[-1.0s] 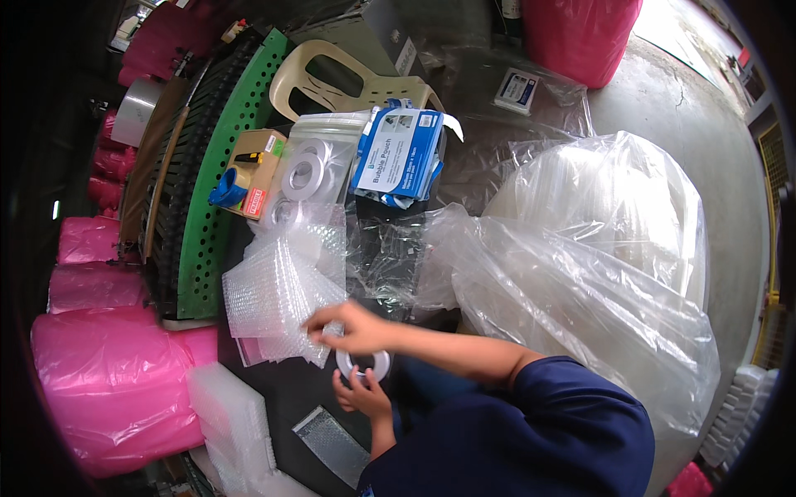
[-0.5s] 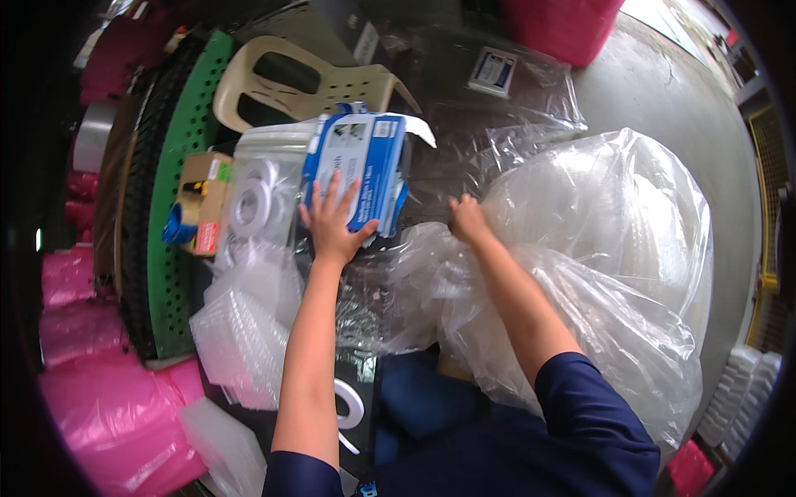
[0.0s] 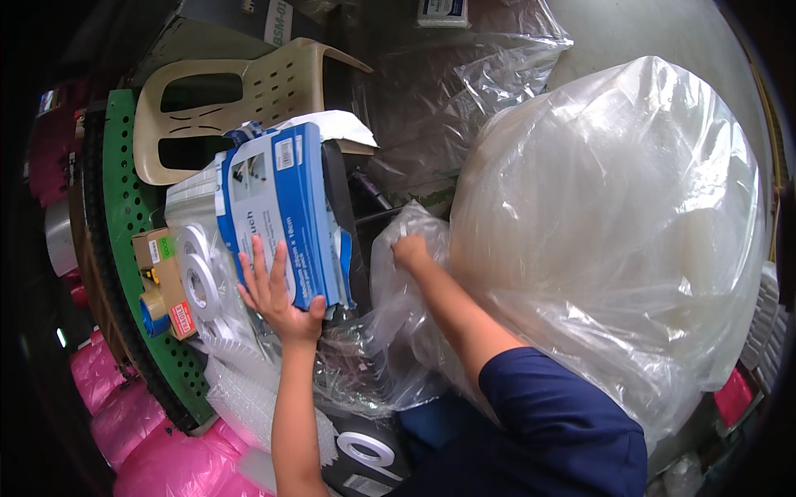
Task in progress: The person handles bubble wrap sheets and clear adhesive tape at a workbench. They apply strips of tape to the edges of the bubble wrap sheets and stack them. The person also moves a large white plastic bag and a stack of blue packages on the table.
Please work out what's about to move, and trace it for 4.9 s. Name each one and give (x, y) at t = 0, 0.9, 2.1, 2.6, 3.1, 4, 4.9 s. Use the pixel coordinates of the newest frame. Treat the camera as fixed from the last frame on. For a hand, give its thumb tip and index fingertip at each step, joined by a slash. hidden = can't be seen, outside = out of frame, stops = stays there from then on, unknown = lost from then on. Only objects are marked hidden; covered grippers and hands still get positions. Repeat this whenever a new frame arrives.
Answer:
large white plastic bag of bubble wrap: (603, 236) (603, 236) (635, 249) (614, 242) (607, 242) stops
crumpled clear plastic bag: (400, 304) (409, 306) (421, 281) stops
left hand: (328, 298)/(280, 243) (330, 299)/(281, 242) (333, 269)/(290, 227) (330, 287)/(287, 237) (317, 162)/(295, 114) (308, 261)/(275, 167) (313, 216)/(308, 162)
right hand: (397, 253)/(399, 249) (379, 244)/(387, 235) (504, 187)/(501, 176) (449, 180)/(447, 176) (440, 168)/(443, 152) (359, 196)/(356, 189) (370, 200)/(366, 195)

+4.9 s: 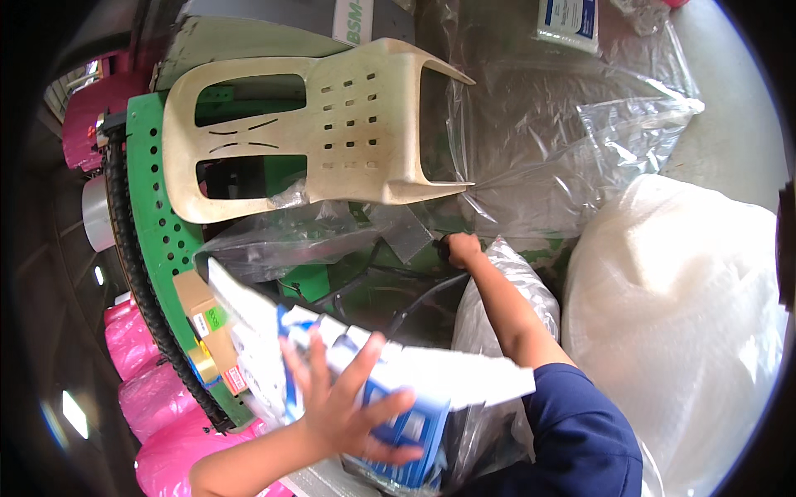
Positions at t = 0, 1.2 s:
black tumbler bottle: (445, 248) outside
left hand: (417, 451)/(414, 386) outside

